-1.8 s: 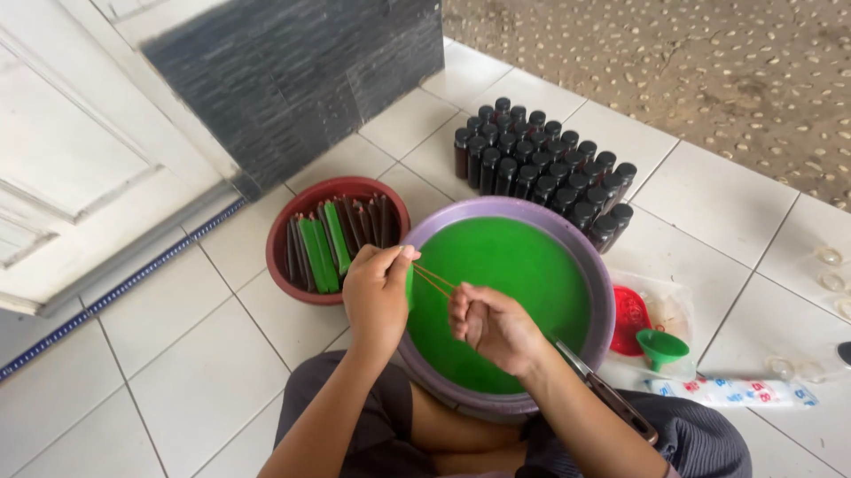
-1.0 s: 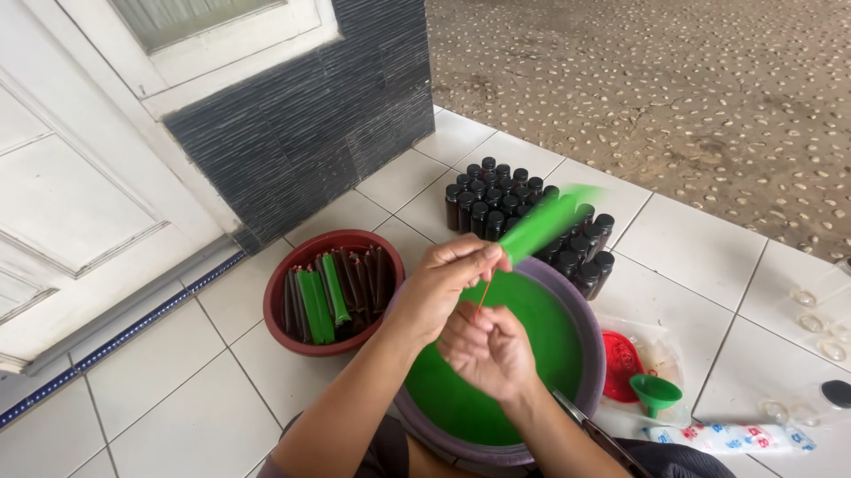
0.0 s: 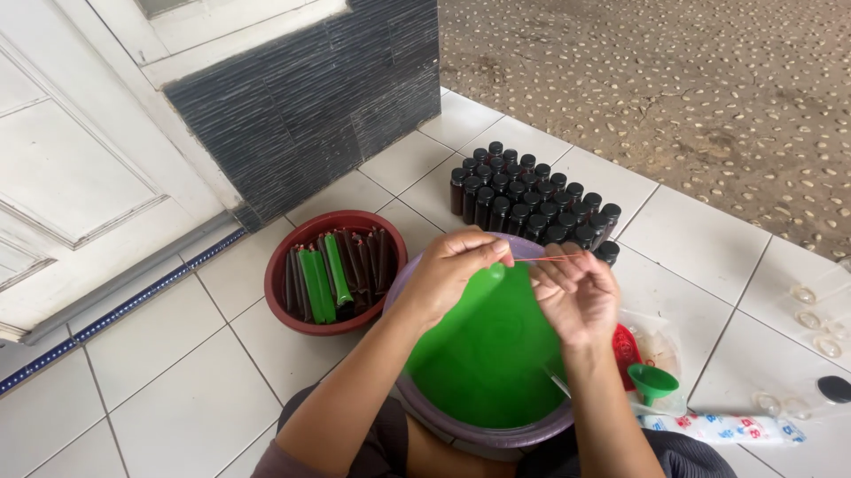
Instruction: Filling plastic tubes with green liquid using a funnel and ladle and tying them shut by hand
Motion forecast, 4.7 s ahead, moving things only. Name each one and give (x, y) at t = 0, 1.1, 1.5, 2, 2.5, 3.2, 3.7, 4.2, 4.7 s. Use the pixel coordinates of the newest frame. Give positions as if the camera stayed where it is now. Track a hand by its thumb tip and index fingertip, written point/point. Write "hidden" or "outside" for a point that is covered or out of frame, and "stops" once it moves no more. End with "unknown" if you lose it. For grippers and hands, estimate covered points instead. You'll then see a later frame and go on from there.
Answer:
filled green plastic tube: (459, 312) (588, 377) (663, 346) (518, 386) (513, 334) (481, 341) (474, 375) (460, 388) (458, 386)
orange rubber band: (539, 259) hidden hidden (554, 285) (555, 292) (482, 321) (467, 349) (455, 367) (460, 372)
left hand: (510, 251)/(519, 258) (514, 277)/(522, 292) (521, 279)/(529, 292) (529, 282)/(540, 291) (526, 284)/(539, 293) (460, 304)/(476, 315) (458, 340)/(471, 347) (450, 352)/(462, 359) (453, 353)/(465, 363)
right hand: (572, 265)/(576, 280) (527, 308)/(536, 322) (534, 314)/(538, 331) (563, 292)/(565, 298) (583, 294)/(576, 307) (506, 337)/(511, 349) (481, 357)/(468, 348) (451, 395)/(450, 393) (465, 384)/(473, 389)

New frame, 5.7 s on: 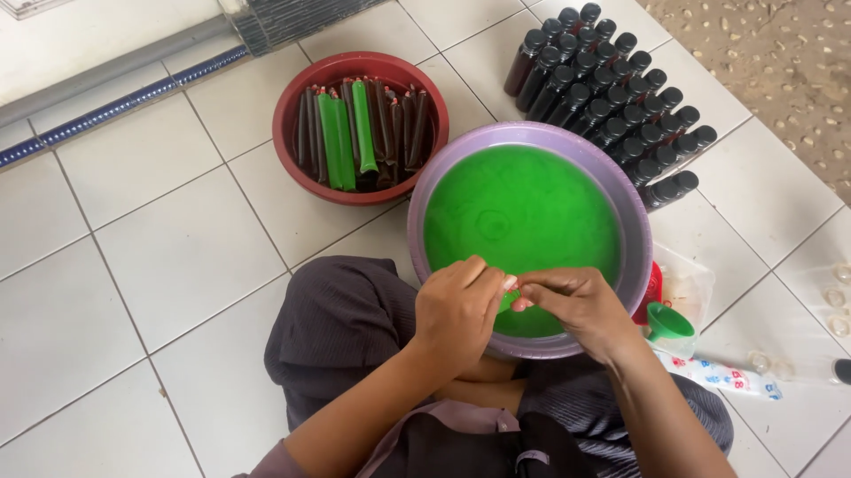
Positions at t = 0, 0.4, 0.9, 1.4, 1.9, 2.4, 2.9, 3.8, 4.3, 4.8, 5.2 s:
filled green plastic tube: (507, 303) (502, 288) (505, 303) (512, 301) (515, 316) (489, 336) (481, 324) (352, 171) (308, 124) (317, 142) (317, 142)
left hand: (506, 278)/(497, 292) (502, 276)/(494, 296) (511, 272)/(504, 274) (535, 299)/(528, 271) (546, 312)/(537, 279) (536, 309)/(527, 278) (522, 287)/(518, 269) (374, 198)/(351, 178) (314, 185)/(316, 147) (421, 216)/(424, 208) (496, 283)/(500, 273)
right hand: (519, 293)/(506, 286) (506, 285)/(507, 283) (518, 278)/(524, 285) (539, 276)/(541, 279) (539, 282)/(541, 290) (537, 280)/(538, 289) (526, 267)/(525, 262) (479, 301)/(479, 284) (543, 305)/(542, 295) (721, 288)/(716, 278) (688, 316)/(702, 312)

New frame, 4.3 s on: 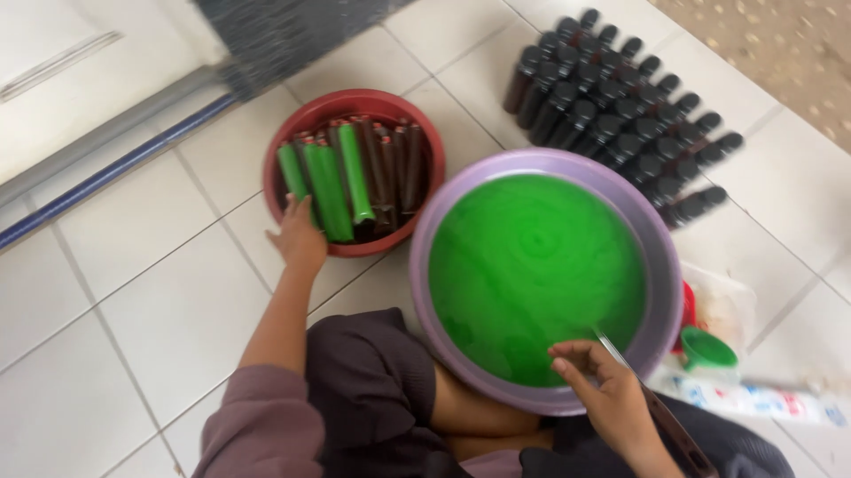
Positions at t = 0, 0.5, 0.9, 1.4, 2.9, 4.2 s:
filled green plastic tube: (294, 175) (296, 195) stops
empty clear plastic tube: hidden hidden hidden hidden (733, 318) (532, 324)
left hand: (307, 237)/(306, 197) (416, 277)/(420, 265) (505, 345)/(509, 331) (521, 360)/(526, 345) (721, 297)/(719, 295) (524, 265)/(522, 258)
right hand: (560, 364)/(558, 351) (761, 315)/(754, 303) (725, 338)/(740, 332) (760, 322)/(755, 322) (801, 327)/(799, 325) (572, 406)/(571, 411)

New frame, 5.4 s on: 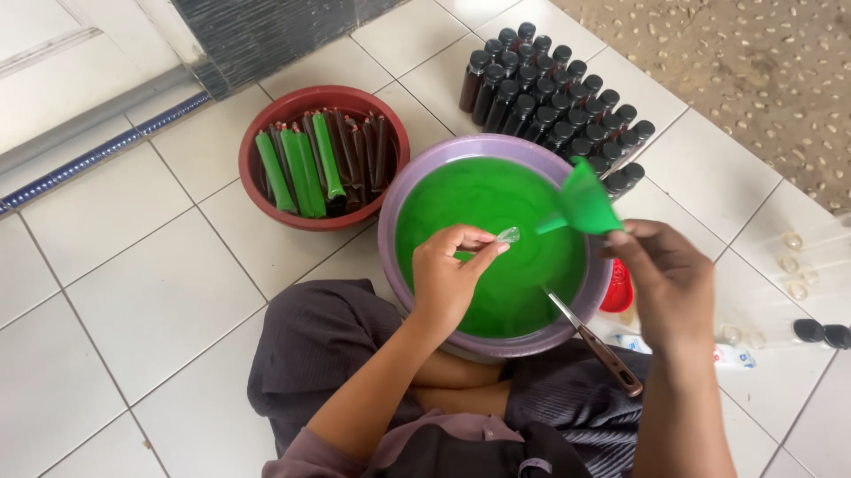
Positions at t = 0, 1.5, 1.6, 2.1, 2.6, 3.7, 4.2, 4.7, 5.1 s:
empty clear plastic tube: (507, 238) hidden (454, 248) (437, 240) hidden (439, 246) (440, 252) (442, 257) (440, 264)
green funnel: (582, 203) (488, 206) (470, 199) (436, 191) (427, 193) (435, 200) (428, 198) (412, 220) (424, 220)
metal ladle with brown handle: (585, 333) (585, 333) (582, 327) (559, 281) (501, 234) (544, 349) (494, 316) (488, 226) (561, 257)
left hand: (503, 246)/(492, 242) (477, 236)/(473, 219) (468, 230)/(462, 212) (444, 212)/(439, 202) (437, 214)/(428, 208) (439, 228)/(433, 220) (433, 225)/(427, 214) (422, 254)/(413, 235) (437, 248)/(427, 232)
right hand: (617, 234)/(615, 231) (584, 348)/(605, 313) (587, 373)/(604, 332) (575, 307)/(570, 283) (513, 259)/(512, 235) (563, 388)/(558, 351) (517, 347)/(502, 317) (511, 250)/(503, 235) (582, 284)/(577, 267)

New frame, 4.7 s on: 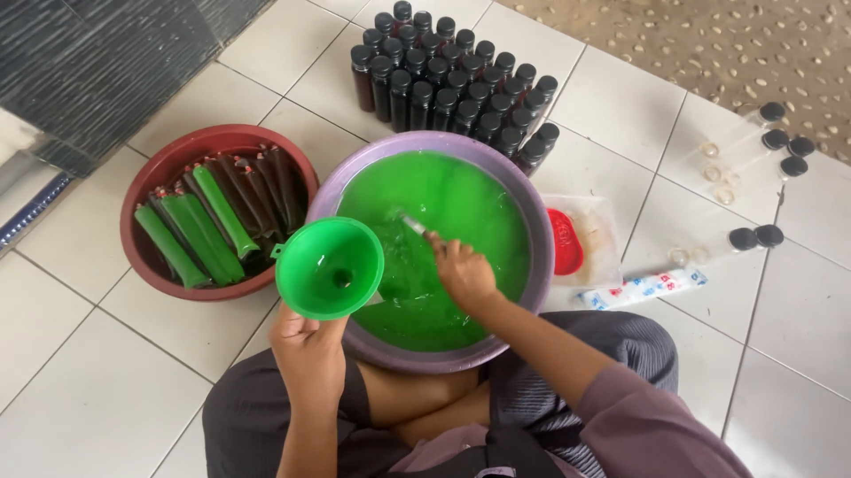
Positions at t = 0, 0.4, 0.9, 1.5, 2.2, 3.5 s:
empty clear plastic tube: (374, 299) (369, 315) (375, 314) (379, 307) hidden (373, 397)
green funnel: (330, 268) (338, 271) (340, 274) (320, 282) (339, 276) (344, 325)
metal ladle with brown handle: (423, 232) (504, 243) (532, 326) (429, 285) (490, 266) (498, 304)
left hand: (351, 303)/(335, 286) (361, 298)/(344, 285) (361, 304)/(347, 296) (354, 310)/(338, 341) (359, 311)/(339, 294) (351, 365)/(350, 362)
right hand: (452, 252)/(441, 238) (532, 266)/(522, 249) (558, 358)/(547, 324) (457, 309)/(440, 285) (517, 300)/(507, 275) (519, 282)/(507, 290)

